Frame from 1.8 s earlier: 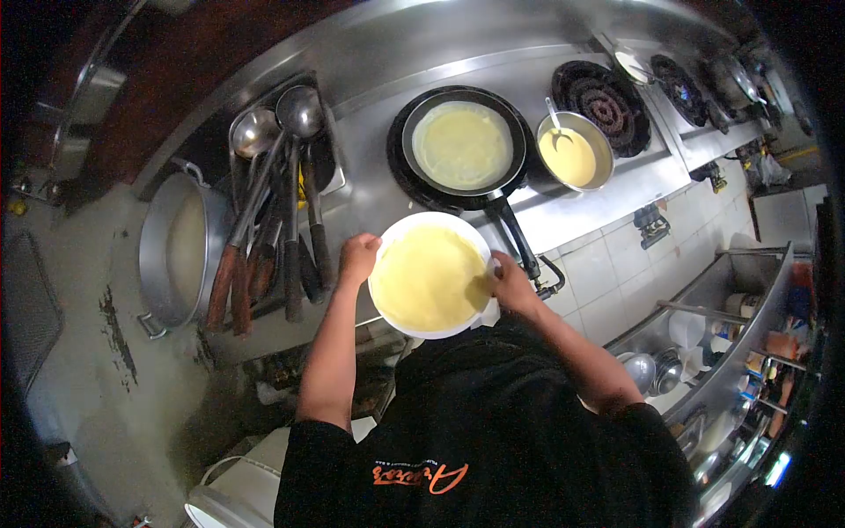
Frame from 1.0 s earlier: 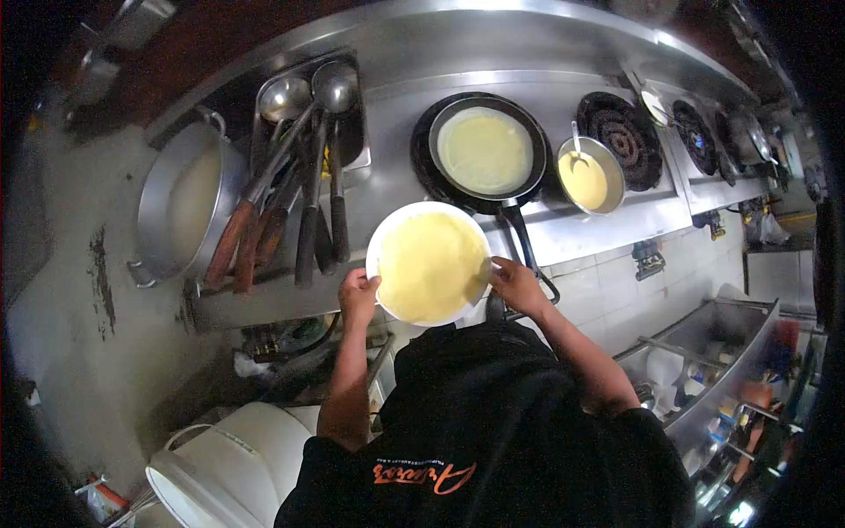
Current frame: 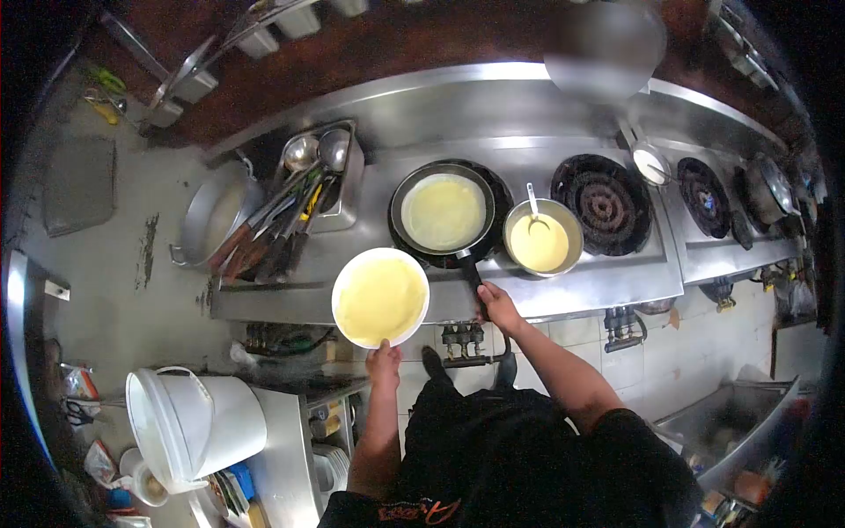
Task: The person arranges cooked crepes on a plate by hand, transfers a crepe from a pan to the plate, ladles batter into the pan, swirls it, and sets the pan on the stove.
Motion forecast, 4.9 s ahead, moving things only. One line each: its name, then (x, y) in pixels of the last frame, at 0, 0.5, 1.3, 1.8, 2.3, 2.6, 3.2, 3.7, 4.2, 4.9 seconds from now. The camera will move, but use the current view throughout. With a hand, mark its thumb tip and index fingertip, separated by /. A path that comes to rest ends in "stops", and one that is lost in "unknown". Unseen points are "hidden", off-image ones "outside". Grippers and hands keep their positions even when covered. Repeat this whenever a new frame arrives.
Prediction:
white plate: (380, 298) (372, 294) (370, 292) (368, 293) (364, 306) stops
black frying pan: (442, 210) (442, 208) (445, 207) (442, 208) (444, 208) (443, 208) (443, 207) (444, 209) (439, 203) (365, 280)
thin yellow crepe: (442, 213) (442, 210) (443, 209) (443, 209) (443, 209) (443, 209) (443, 209) (443, 209) (441, 205) (360, 275)
left hand: (384, 339)/(385, 338) (356, 336)/(358, 338) (330, 327)/(337, 327) (359, 336)/(365, 337) (349, 347)/(356, 350) (302, 294)/(294, 298) (237, 260)/(245, 266) (256, 268)/(267, 270) (323, 339)/(319, 335) (380, 230)/(369, 232)
right hand: (479, 289)/(472, 292) (469, 289)/(466, 284) (483, 291)/(481, 288) (484, 287)/(482, 293) (486, 289)/(483, 292) (482, 285)/(482, 294) (485, 286)/(481, 293) (484, 278)/(480, 288) (471, 269)/(462, 271) (459, 386)/(450, 378)

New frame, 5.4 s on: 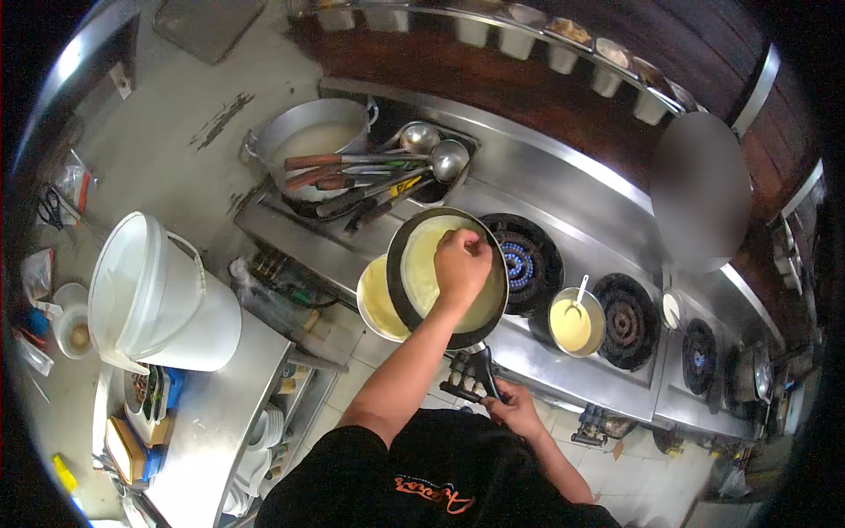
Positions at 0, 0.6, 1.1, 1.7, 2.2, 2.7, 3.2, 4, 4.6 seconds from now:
black frying pan: (446, 277) (446, 277) (432, 282) (486, 233) (506, 242) (512, 251) stops
thin yellow crepe: (429, 271) (453, 277) (426, 280) (407, 298) stops
small metal ladle: (580, 297) (580, 297) (580, 297) (580, 297) (578, 302) (586, 331) (579, 339) (577, 339) (593, 336)
left hand: (479, 242)/(476, 240) (459, 240)/(457, 237) (401, 277)/(399, 272) (464, 326)/(458, 316) (494, 307)/(478, 312) (495, 314)/(483, 294) (550, 334)/(543, 337) (540, 333)/(532, 333) (492, 310)/(484, 322)
right hand: (484, 401)/(481, 379) (491, 395)/(491, 371) (493, 385)/(491, 361) (502, 351)/(508, 331) (585, 286)/(584, 269) (607, 334)/(611, 335) (596, 352)/(596, 358) (594, 363)/(590, 366) (607, 365)/(603, 368)

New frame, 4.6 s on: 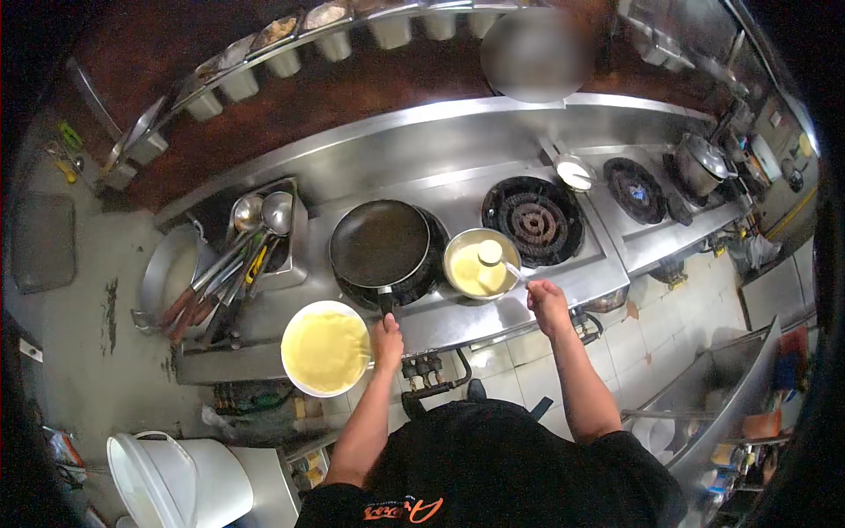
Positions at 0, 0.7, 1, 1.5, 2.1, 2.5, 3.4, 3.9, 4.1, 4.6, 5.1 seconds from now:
black frying pan: (379, 244) (393, 234) (397, 235) (420, 232) (421, 232) (410, 249) (381, 232) (388, 260) (391, 267) (378, 241) (370, 218)
small metal ladle: (503, 261) (510, 254) (510, 250) (476, 253) (473, 252) (455, 264) (516, 243) (506, 268) stops
left hand: (391, 313)/(395, 325) (403, 326)/(401, 334) (408, 326)/(402, 333) (423, 329)/(416, 335) (423, 328)/(421, 341) (412, 334)/(410, 345) (392, 335)/(392, 347) (390, 337)/(393, 355) (391, 342)/(390, 356) (386, 336)/(381, 348) (372, 326)/(385, 339)
right hand: (530, 282)/(529, 286) (539, 278)/(539, 282) (540, 272)/(538, 277) (508, 268)/(509, 275) (499, 276)/(502, 275) (487, 280)/(490, 283) (535, 270)/(533, 272) (526, 287)/(525, 289) stops

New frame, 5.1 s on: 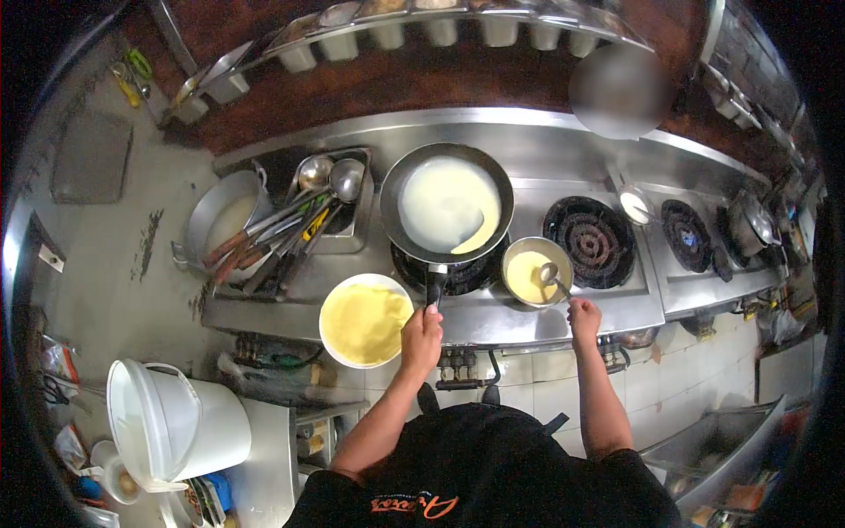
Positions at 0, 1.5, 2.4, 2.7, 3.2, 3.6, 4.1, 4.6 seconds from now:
black frying pan: (446, 203) (442, 261) (444, 180) (461, 193) (482, 264) (450, 306) (411, 228) (447, 231)
left hand: (431, 306)/(439, 322) (403, 331)/(400, 346) (427, 311)/(433, 324) (433, 310)/(445, 327) (428, 333)/(434, 356) (378, 338)/(372, 360) (368, 331)/(350, 331) (452, 307)/(441, 315)
right hand: (573, 299)/(570, 304) (565, 300)/(567, 299) (585, 312)/(578, 317) (577, 326)/(577, 323) stops

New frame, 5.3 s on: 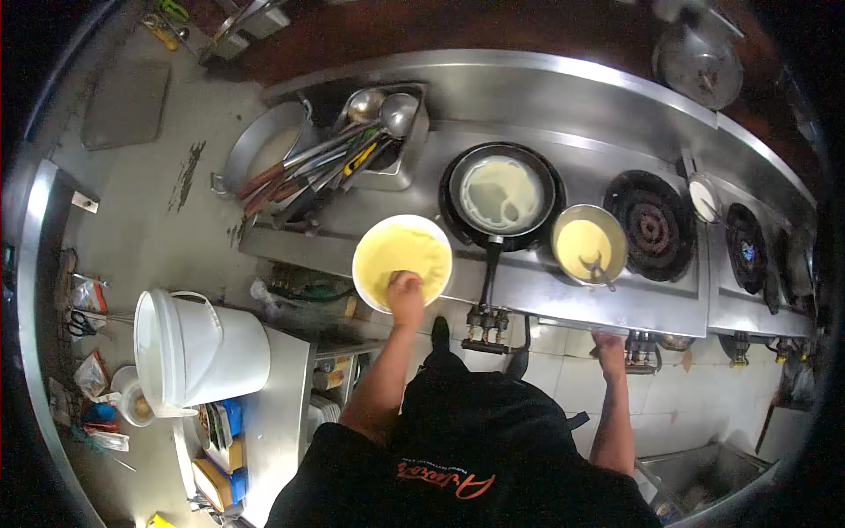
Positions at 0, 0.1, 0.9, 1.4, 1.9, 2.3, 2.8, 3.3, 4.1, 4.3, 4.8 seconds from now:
left hand: (414, 281)/(419, 281) (376, 275)/(380, 275) (382, 235)/(380, 232) (380, 234)/(378, 230) (387, 234)/(384, 231) (388, 236)/(386, 233) (389, 235)/(387, 225) (398, 233)/(397, 231) (376, 249)/(377, 240) (374, 246)/(372, 244) (368, 234)/(366, 233)
right hand: (597, 331)/(592, 348) (565, 342)/(565, 353) (482, 278)/(501, 268) (488, 333)/(491, 339) (430, 256)/(433, 254) (416, 242)/(417, 235) (417, 232)/(420, 230) (408, 232)/(412, 225) (401, 233)/(403, 231) (401, 232)/(402, 231) (391, 222)/(393, 219)

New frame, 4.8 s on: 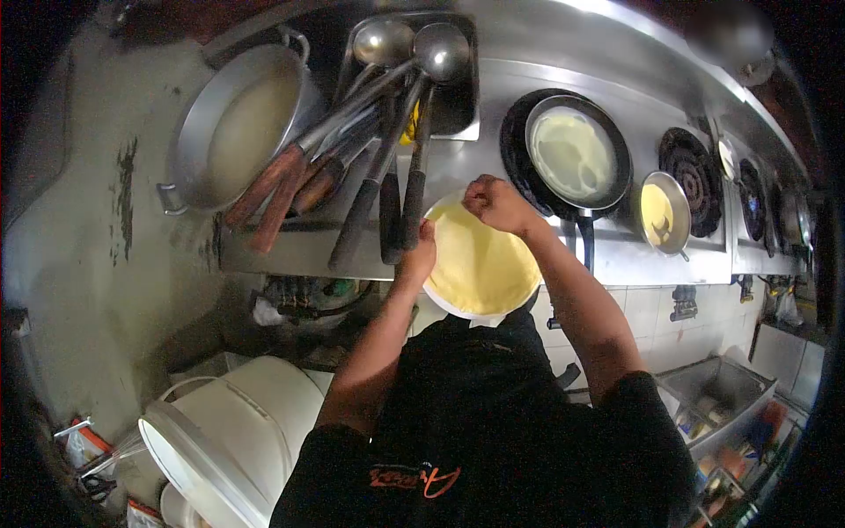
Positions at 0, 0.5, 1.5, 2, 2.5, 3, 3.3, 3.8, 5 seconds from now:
left hand: (432, 223)/(425, 221) (462, 217)/(460, 208) (463, 200)/(460, 193) (474, 206)/(476, 197) (477, 198)/(469, 190) (446, 195)/(443, 190) (426, 216)/(424, 213) (444, 218)/(442, 212) (437, 216)/(429, 206)
right hand: (472, 206)/(472, 201) (526, 225)/(530, 217) (528, 206)/(530, 206) (506, 207)/(508, 203) (511, 198)/(515, 197) (503, 201)/(499, 198) (543, 216)/(543, 205) (536, 246)/(542, 236) (543, 275)/(536, 273)

